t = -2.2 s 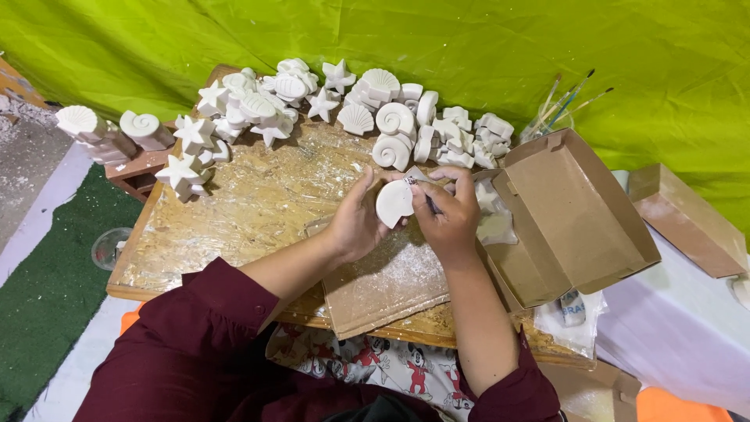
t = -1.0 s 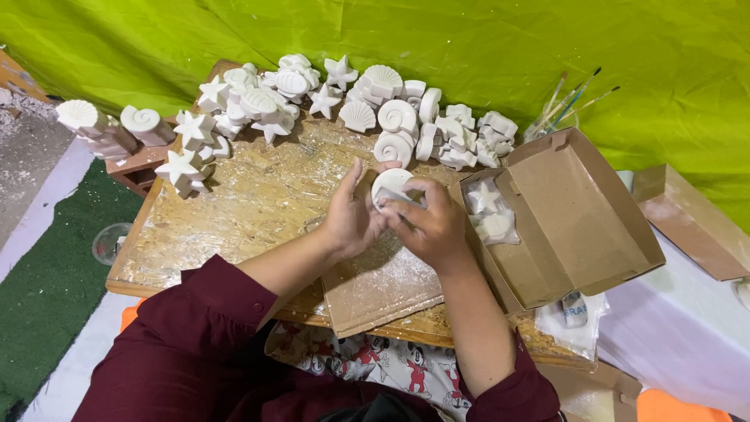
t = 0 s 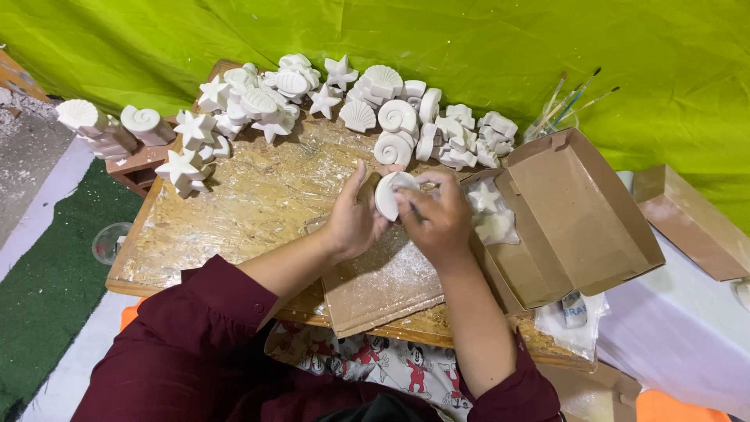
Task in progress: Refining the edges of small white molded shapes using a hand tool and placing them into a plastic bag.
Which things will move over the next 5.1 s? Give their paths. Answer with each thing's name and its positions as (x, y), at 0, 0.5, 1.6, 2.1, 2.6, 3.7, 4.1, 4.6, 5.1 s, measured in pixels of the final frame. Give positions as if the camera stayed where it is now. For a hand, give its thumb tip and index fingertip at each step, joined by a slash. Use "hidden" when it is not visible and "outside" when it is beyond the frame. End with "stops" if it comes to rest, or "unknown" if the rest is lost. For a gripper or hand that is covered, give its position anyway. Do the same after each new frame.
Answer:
white molded spiral shell: (393, 195) (390, 195) (390, 178) (390, 177) (392, 181) (397, 190) (392, 178) stops
flat metal scraper blade: (410, 189) (417, 180) (409, 167) (417, 162) (406, 171) (405, 178) (386, 184) (393, 180) (414, 169)
left hand: (359, 164)/(400, 170) (356, 163)/(400, 170) (347, 153)/(393, 151) (343, 155)/(393, 150) (348, 154)/(398, 151) (364, 163)/(411, 164) (350, 158)/(394, 159) (341, 151)/(394, 151) (338, 155)/(394, 155)
right hand: (401, 194)/(402, 194) (411, 186)/(412, 188) (409, 186)/(407, 184) (415, 182)/(413, 184) (404, 190)/(401, 187) (397, 193)/(394, 193) (384, 202)/(384, 201) (389, 196)/(387, 198) (411, 185)/(410, 186)

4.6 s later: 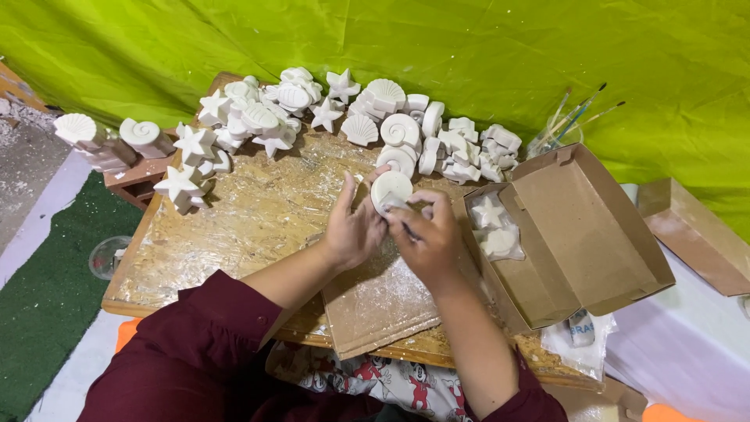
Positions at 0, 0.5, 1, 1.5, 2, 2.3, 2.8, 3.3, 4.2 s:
white molded spiral shell: (391, 192) (392, 197) (393, 200) (398, 207) (384, 192) (403, 216) (398, 224) (407, 251) (407, 214)
flat metal scraper blade: (398, 206) (420, 195) (427, 192) (431, 191) (394, 268) stops
left hand: (343, 169)/(396, 167) (340, 173)/(397, 172) (348, 177)/(398, 174) (363, 178)/(407, 180) (351, 170)/(395, 186) (374, 182)/(410, 204) (387, 185)/(423, 204) (407, 196)/(428, 224) (361, 179)/(419, 188)
right hand: (392, 215)/(390, 216) (415, 203)/(414, 203) (419, 199)/(417, 203) (425, 195)/(423, 200) (407, 222)/(411, 208) (399, 226)/(414, 189) (421, 205)/(412, 174) (414, 202)/(439, 169) (388, 228)/(412, 188)

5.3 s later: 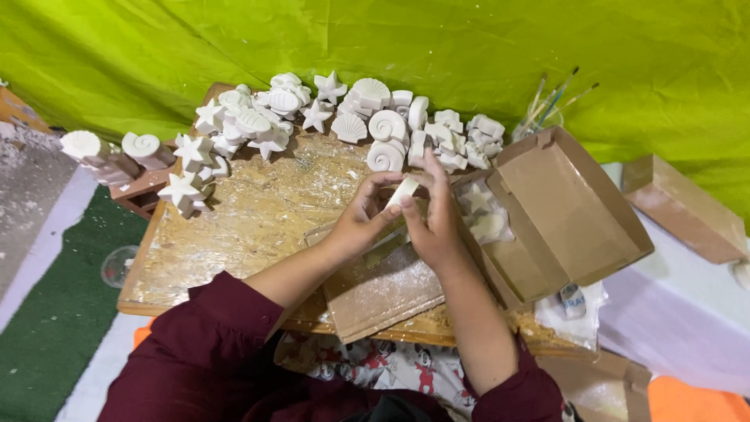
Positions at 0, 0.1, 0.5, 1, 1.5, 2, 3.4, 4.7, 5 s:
white molded spiral shell: (403, 195) (406, 205) (433, 233) (429, 248) (418, 243) (418, 227) (414, 224) (421, 254) (422, 253)
clear plastic bag: hidden hidden hidden hidden hidden hidden (653, 342) (430, 266) (427, 265)
left hand: (401, 206)/(397, 171) (408, 222)/(401, 177) (418, 259)/(421, 213) (416, 245)/(426, 209) (418, 247)/(424, 224) (410, 223)/(405, 195) (402, 216)/(414, 207) (417, 242)/(431, 233) (421, 248)/(431, 236)
right hand: (405, 198)/(430, 154) (408, 205)/(408, 172) (471, 200)/(438, 192) (490, 217)/(438, 200) (451, 224)/(431, 206) (609, 316)/(609, 313) (657, 376)/(660, 385) (439, 303)/(444, 306) (443, 299)/(468, 282)

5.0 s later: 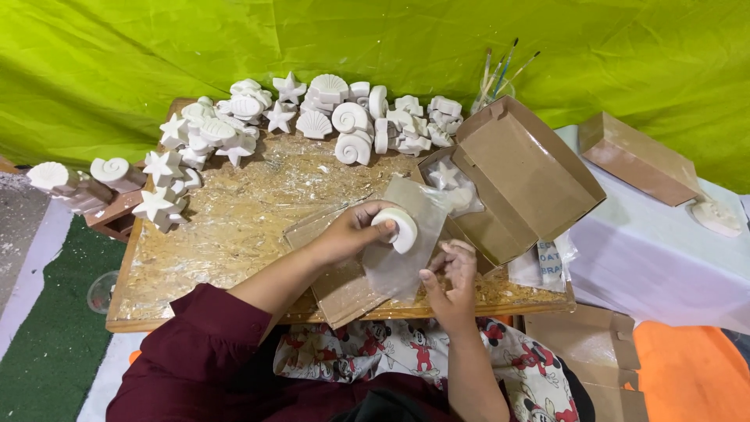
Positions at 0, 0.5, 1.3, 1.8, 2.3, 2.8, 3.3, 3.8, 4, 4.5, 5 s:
white molded spiral shell: (396, 229) (405, 258) (453, 250) (443, 251) (444, 252) (439, 254) (441, 272) (434, 266) (429, 269) (419, 278) (400, 292)
clear plastic bag: (402, 239) (414, 261) (378, 268) (372, 286) (375, 290) (368, 301) (362, 312) (360, 314) (358, 315) (357, 315) (348, 317)
left hand: (394, 224)/(402, 212) (408, 273)/(419, 251) (395, 262)/(414, 205) (392, 236)/(410, 231) (398, 269)/(408, 235) (402, 260)/(402, 258) (403, 267)/(399, 263) (408, 272)/(404, 271) (409, 273)/(403, 271) (410, 277)/(407, 279) (413, 274)/(410, 274)
right hand: (423, 269)/(443, 250) (408, 279)/(422, 268) (466, 261)/(465, 251) (459, 259)/(455, 253) (459, 261)/(457, 254) (454, 263)/(457, 253) (463, 279)/(461, 266) (451, 270)/(447, 262) (439, 269)/(439, 264) (425, 273)/(426, 254) (410, 303)/(425, 273)

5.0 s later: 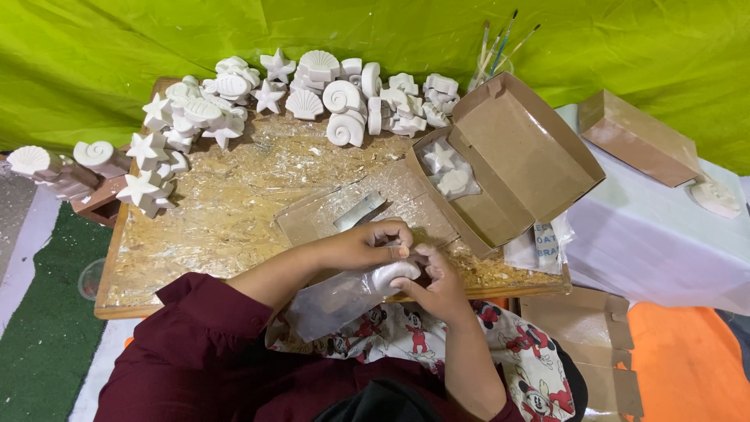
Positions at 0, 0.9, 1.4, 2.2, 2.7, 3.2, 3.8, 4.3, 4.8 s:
white molded spiral shell: (395, 277) (411, 231) (398, 248) (378, 236) (361, 268) (364, 265) (388, 239) stops
clear plastic bag: (342, 301) (379, 277) (384, 276) (371, 241) (368, 239) (377, 237) (411, 219) stops
left hand: (407, 258)/(405, 258) (408, 270)/(412, 235) (409, 237)/(408, 225) (381, 192)/(379, 190) (379, 202)/(375, 194) (387, 213)/(378, 162) (395, 220)/(390, 215) (387, 212)/(387, 204) (380, 204)/(381, 198)
right hand: (405, 287)/(420, 257) (411, 229)/(425, 207) (435, 218)/(439, 205) (358, 261)/(367, 252) (364, 265)/(369, 255) (392, 259)/(391, 247) (430, 228)/(447, 226) (460, 216)/(452, 212) (433, 227)/(448, 217)

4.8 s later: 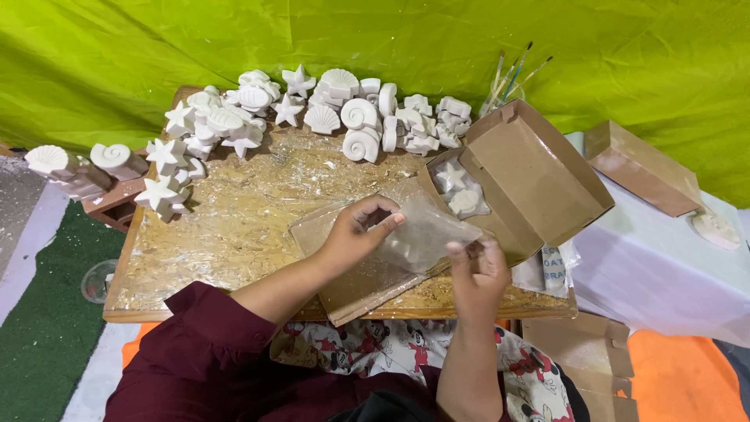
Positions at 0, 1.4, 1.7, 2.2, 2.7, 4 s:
white molded spiral shell: (402, 250) (420, 247) stops
clear plastic bag: (423, 237) (415, 275) (415, 275) (412, 275) (418, 266) (424, 262)
left hand: (397, 220)/(398, 214) (394, 292)/(408, 289) (395, 286)/(399, 269) (390, 270)/(409, 258) (403, 283)/(398, 270) (402, 258)/(394, 252)
right hand: (449, 246)/(463, 236) (422, 312)/(421, 299) (435, 292)/(436, 285) (423, 295)/(426, 286) (420, 293)/(420, 290) (446, 263)/(456, 264)

